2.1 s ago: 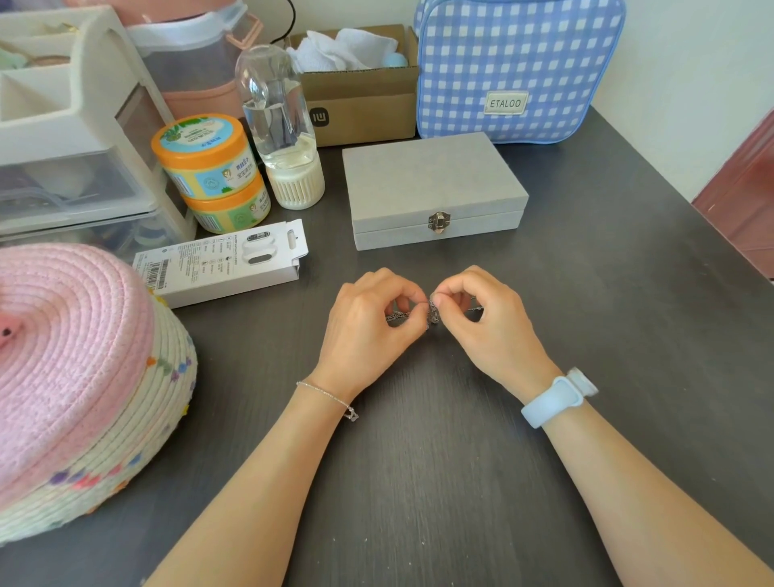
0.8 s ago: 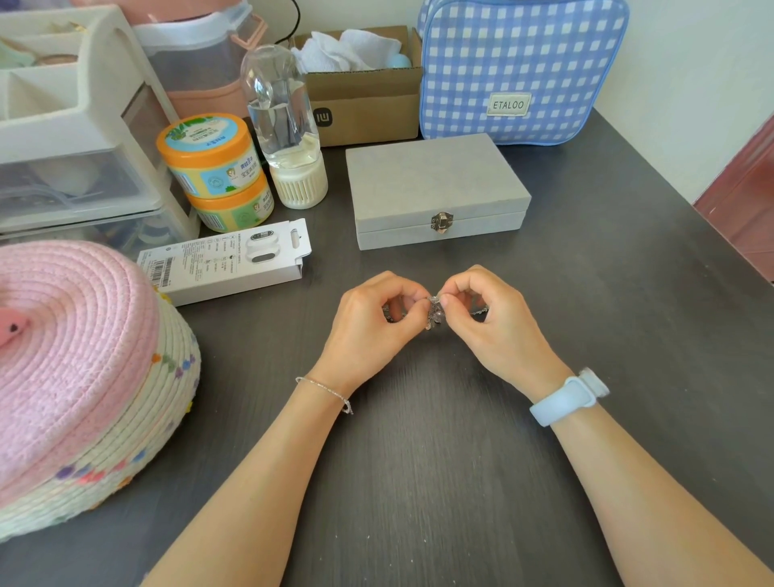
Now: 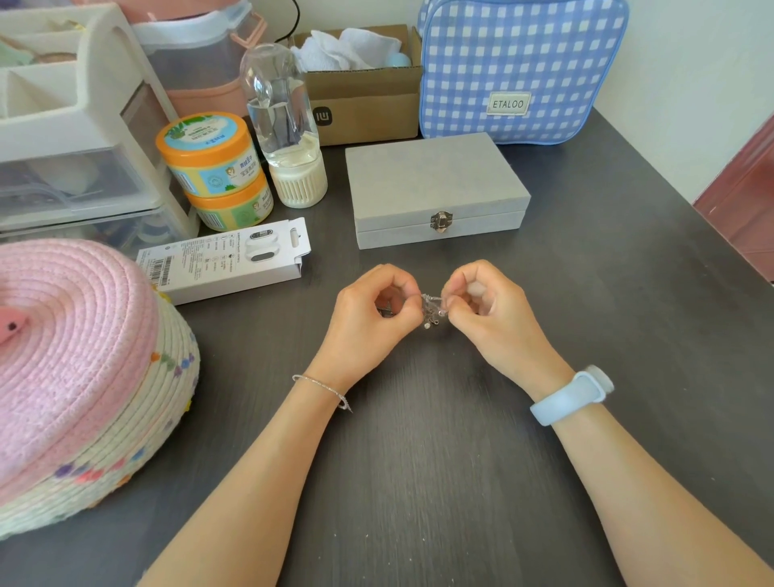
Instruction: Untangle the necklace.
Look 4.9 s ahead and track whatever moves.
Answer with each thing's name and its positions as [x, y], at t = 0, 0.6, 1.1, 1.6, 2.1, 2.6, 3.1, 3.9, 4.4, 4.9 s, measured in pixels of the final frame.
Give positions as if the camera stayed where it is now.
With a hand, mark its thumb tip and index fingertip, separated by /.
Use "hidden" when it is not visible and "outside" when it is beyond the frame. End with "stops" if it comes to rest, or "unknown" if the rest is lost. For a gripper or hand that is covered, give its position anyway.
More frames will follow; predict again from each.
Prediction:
silver chain necklace: [433, 310] [432, 308] [403, 306] [406, 301] [413, 302] [422, 306] [431, 311] stops
left hand: [418, 301]/[419, 302] [405, 287]/[410, 292] [378, 268]/[381, 269] [388, 269]/[390, 274] [394, 277]/[397, 283] [406, 288]/[404, 292] [417, 282]/[420, 290] [409, 276]/[411, 284] [414, 287]/[417, 293] [419, 288]/[424, 292]
right hand: [444, 299]/[445, 291] [448, 301]/[441, 286] [459, 311]/[417, 302] [424, 317]/[405, 311] [428, 306]/[416, 299] [454, 276]/[447, 282] [452, 293]/[440, 299] [435, 298]/[431, 299] [457, 283]/[443, 282] [432, 296]/[431, 301]

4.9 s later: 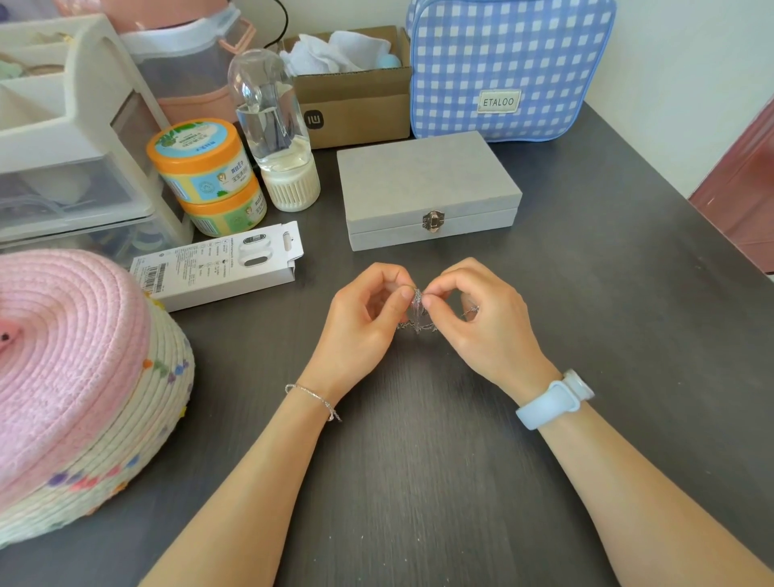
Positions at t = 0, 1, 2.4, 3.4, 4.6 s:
left hand: [410, 288]/[415, 293] [409, 300]/[410, 305] [392, 298]/[413, 297] [414, 292]/[416, 297] [411, 296]/[417, 302]
right hand: [423, 296]/[422, 302] [426, 299]/[427, 306] [441, 291]/[445, 290] [431, 299]/[423, 298] [426, 302]/[422, 308]

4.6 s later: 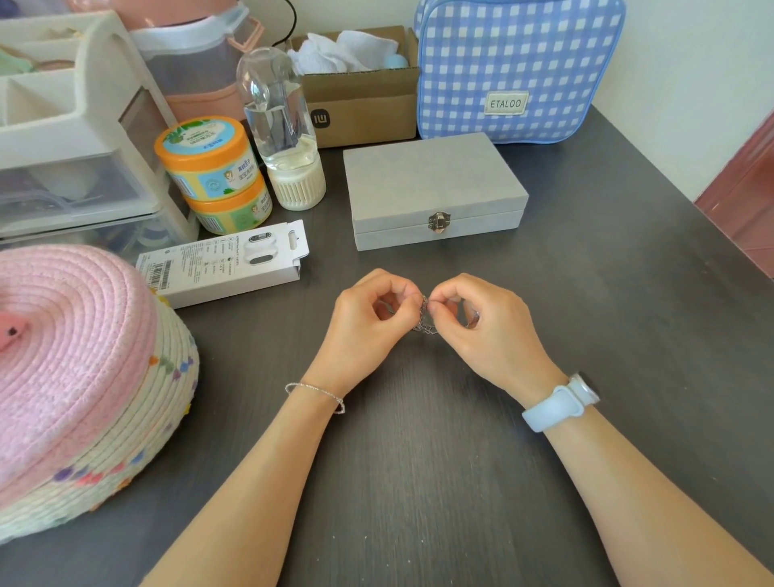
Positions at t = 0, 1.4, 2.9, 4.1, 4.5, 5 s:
silver chain necklace: [424, 317] [447, 324] [424, 315] [424, 313] [439, 311] [425, 310]
left hand: [416, 297]/[423, 303] [442, 307]/[447, 304] [410, 279]/[414, 287] [405, 273]/[408, 275] [420, 294]/[425, 295] [410, 288]/[413, 277]
right hand: [432, 302]/[428, 309] [447, 281]/[444, 287] [452, 277]/[445, 282] [443, 280]/[441, 289] [458, 272]/[451, 280] [460, 268]/[457, 280]

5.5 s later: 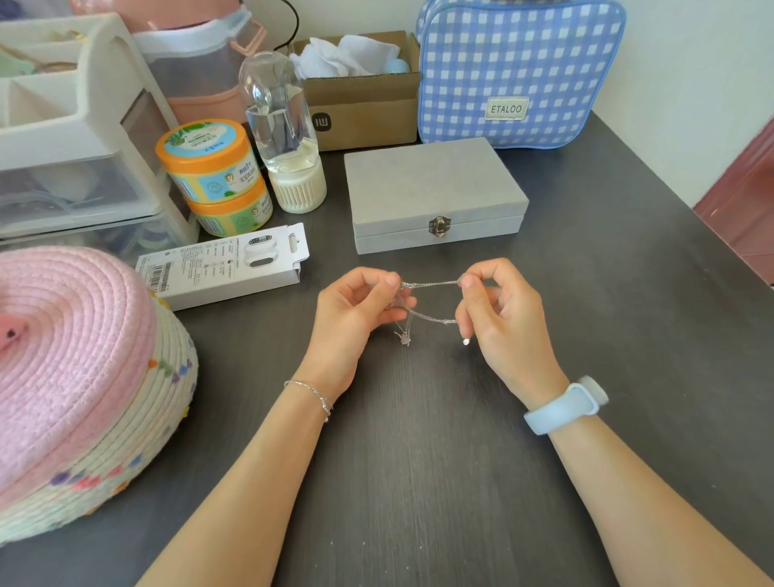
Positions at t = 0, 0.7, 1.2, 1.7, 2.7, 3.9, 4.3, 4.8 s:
silver chain necklace: [417, 309] [416, 331] [421, 325] [427, 329] [423, 325] [430, 328] [430, 319] [436, 319]
left hand: [396, 276]/[400, 287] [417, 276]/[417, 296] [414, 292]/[417, 299] [419, 306]/[421, 308] [411, 307]/[412, 312] [422, 319]/[422, 324] [416, 311]/[421, 316] [420, 307]/[425, 313]
right hand: [463, 275]/[461, 287] [419, 304]/[414, 302] [426, 305]/[425, 313] [428, 308]/[430, 323] [436, 307]/[429, 310] [434, 317]/[437, 323] [436, 307]/[438, 314] [439, 295]/[440, 297]

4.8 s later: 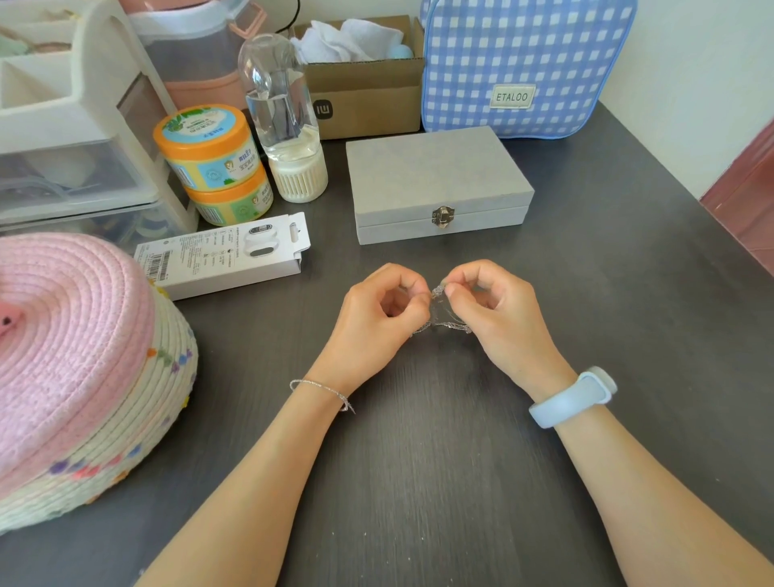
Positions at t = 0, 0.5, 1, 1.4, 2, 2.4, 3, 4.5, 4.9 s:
left hand: [423, 298]/[429, 304] [430, 299]/[433, 303] [423, 294]/[429, 299] [425, 302]/[429, 306] [412, 293]/[418, 298] [428, 300]/[434, 302] [425, 303]/[432, 306] [415, 283]/[419, 290] [432, 297]/[431, 300]
right hand: [443, 286]/[443, 288] [437, 293]/[438, 301] [440, 295]/[438, 299] [438, 302]/[439, 308] [453, 287]/[452, 292] [439, 294]/[438, 302] [438, 299]/[439, 305] [446, 284]/[445, 294] [439, 287]/[435, 298]

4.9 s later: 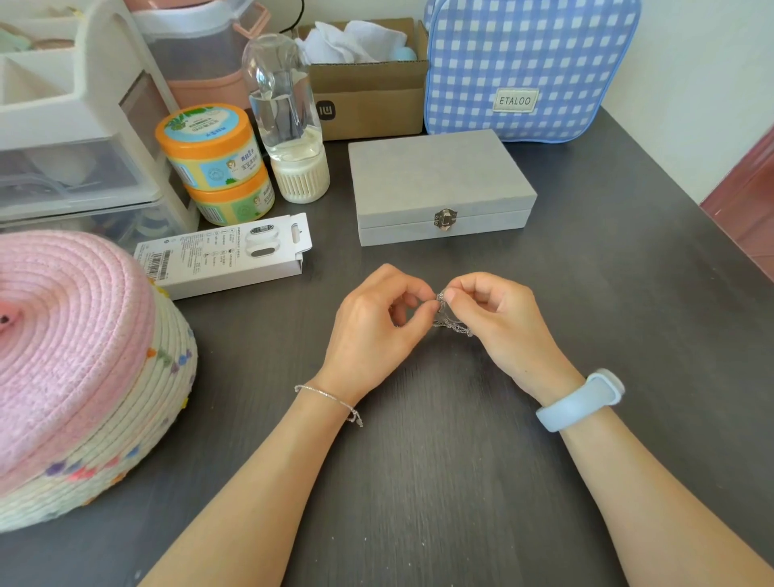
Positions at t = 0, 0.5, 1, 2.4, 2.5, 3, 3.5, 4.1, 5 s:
silver chain necklace: [445, 317] [429, 316] [427, 317] [428, 312] [429, 313] [439, 320] [451, 316] [429, 310] [438, 307]
left hand: [434, 300]/[434, 303] [422, 297]/[426, 300] [418, 290]/[420, 297] [418, 286]/[424, 294] [416, 285]/[421, 294] [424, 294]/[429, 294] [432, 302]/[430, 308] [403, 274]/[398, 279] [423, 286]/[415, 272]
right hand: [441, 290]/[437, 301] [435, 295]/[433, 299] [431, 304]/[435, 313] [444, 293]/[445, 299] [447, 290]/[445, 295] [463, 270]/[461, 278] [473, 267]/[471, 276] [449, 299]/[431, 304] [455, 276]/[454, 284]

